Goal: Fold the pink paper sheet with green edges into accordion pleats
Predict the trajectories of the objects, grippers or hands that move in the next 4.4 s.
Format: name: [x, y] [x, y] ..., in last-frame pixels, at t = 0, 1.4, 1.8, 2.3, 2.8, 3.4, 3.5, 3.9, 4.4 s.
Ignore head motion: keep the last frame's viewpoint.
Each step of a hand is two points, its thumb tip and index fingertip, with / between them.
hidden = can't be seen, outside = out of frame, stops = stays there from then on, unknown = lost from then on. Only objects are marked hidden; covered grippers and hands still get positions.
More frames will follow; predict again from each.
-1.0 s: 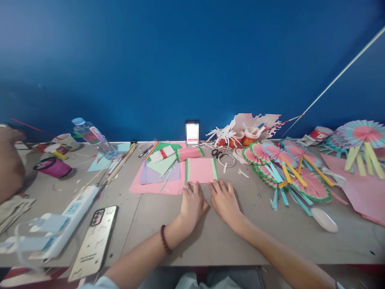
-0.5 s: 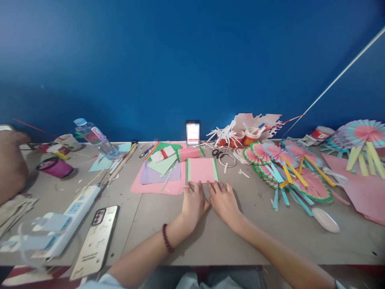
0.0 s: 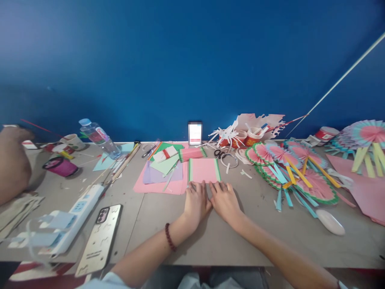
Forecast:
pink paper sheet with green edges: [203, 171] [202, 171] [201, 174] [202, 174] [202, 176] [203, 180] [204, 180] [203, 181] [205, 184]
left hand: [206, 197]/[203, 180] [193, 179]/[196, 181] [191, 173]/[191, 170] [190, 172]/[191, 167] [191, 171]/[189, 171] [202, 183]/[206, 180] [206, 186]/[212, 182] [208, 187]/[210, 187] [208, 189]/[214, 190]
right hand: [213, 195]/[209, 182] [218, 184]/[215, 184] [220, 179]/[216, 182] [221, 179]/[218, 182] [221, 180]/[218, 182] [215, 186]/[212, 182] [216, 187]/[212, 185] [217, 189]/[213, 191] [217, 190]/[213, 192]

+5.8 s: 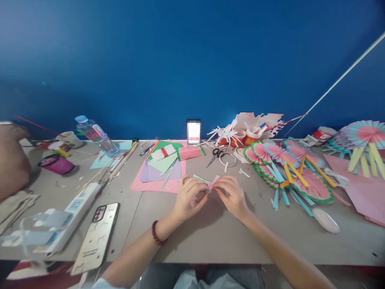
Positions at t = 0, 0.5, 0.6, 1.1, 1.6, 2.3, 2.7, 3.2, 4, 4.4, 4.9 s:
pink paper sheet with green edges: [207, 182] [209, 180] [208, 179] [208, 177] [207, 177] [204, 175] [208, 174] [210, 201] [210, 198] stops
left hand: [206, 190]/[210, 190] [200, 182]/[203, 183] [198, 180]/[200, 181] [194, 174]/[193, 175] [193, 174]/[193, 174] [188, 169]/[185, 165] [206, 181]/[206, 182] [207, 189]/[212, 188] [200, 182]/[197, 182] [198, 180]/[195, 182] [192, 179]/[194, 181]
right hand: [216, 186]/[211, 187] [217, 182]/[215, 178] [219, 180]/[217, 177] [221, 178]/[220, 172] [221, 179]/[221, 179] [222, 180]/[219, 180] [211, 194]/[204, 195] [220, 179]/[218, 171] [218, 176]/[220, 178] stops

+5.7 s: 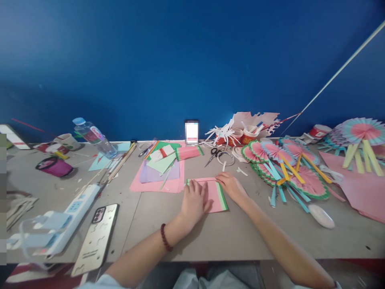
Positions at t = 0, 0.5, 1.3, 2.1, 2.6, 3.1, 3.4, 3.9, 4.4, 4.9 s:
left hand: [208, 198]/[205, 182] [214, 203]/[210, 185] [215, 203]/[216, 185] [216, 201]/[214, 181] [212, 194]/[211, 183] [207, 191]/[210, 183] [192, 179]/[196, 181] [190, 184]/[192, 188] [190, 180]/[193, 182] [189, 180]/[193, 182]
right hand: [218, 179]/[214, 180] [221, 183]/[215, 182] [220, 182]/[216, 181] [221, 183]/[216, 183] [217, 186]/[211, 178] [214, 190]/[210, 180] [215, 190]/[210, 180] [221, 184]/[212, 182] [216, 178]/[213, 180] [216, 179]/[215, 179]

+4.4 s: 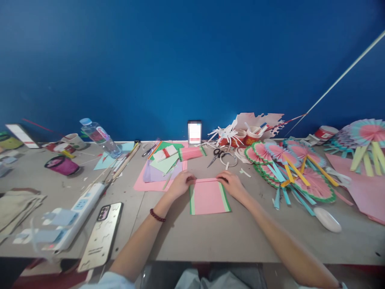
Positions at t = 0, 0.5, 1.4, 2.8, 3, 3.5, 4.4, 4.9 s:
pink paper sheet with green edges: [209, 196] [209, 197] [208, 195] [201, 172] stops

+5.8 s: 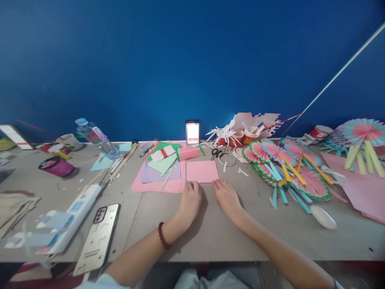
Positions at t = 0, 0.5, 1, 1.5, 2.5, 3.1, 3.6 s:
left hand: [195, 193]/[199, 189] [199, 197]/[201, 183] [200, 194]/[203, 182] [195, 188]/[199, 183] [197, 181]/[198, 183] [197, 177]/[198, 178] [193, 173]/[192, 168]
right hand: [218, 190]/[210, 184] [214, 195]/[206, 184] [213, 195]/[206, 182] [214, 190]/[209, 182] [213, 179]/[211, 182] [216, 178]/[214, 179] [220, 174]/[219, 178]

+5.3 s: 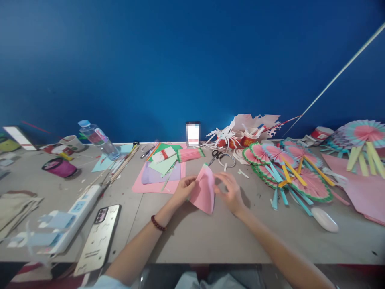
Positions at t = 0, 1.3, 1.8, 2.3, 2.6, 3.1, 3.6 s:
pink paper sheet with green edges: [204, 190] [206, 195] [207, 196] [206, 195] [207, 196] [207, 213] [207, 213]
right hand: [214, 184]/[212, 177] [217, 177]/[216, 177] [217, 178]/[214, 180] [216, 179]/[212, 180] [221, 191]/[211, 183] [222, 215]/[210, 198] [223, 214]/[210, 200]

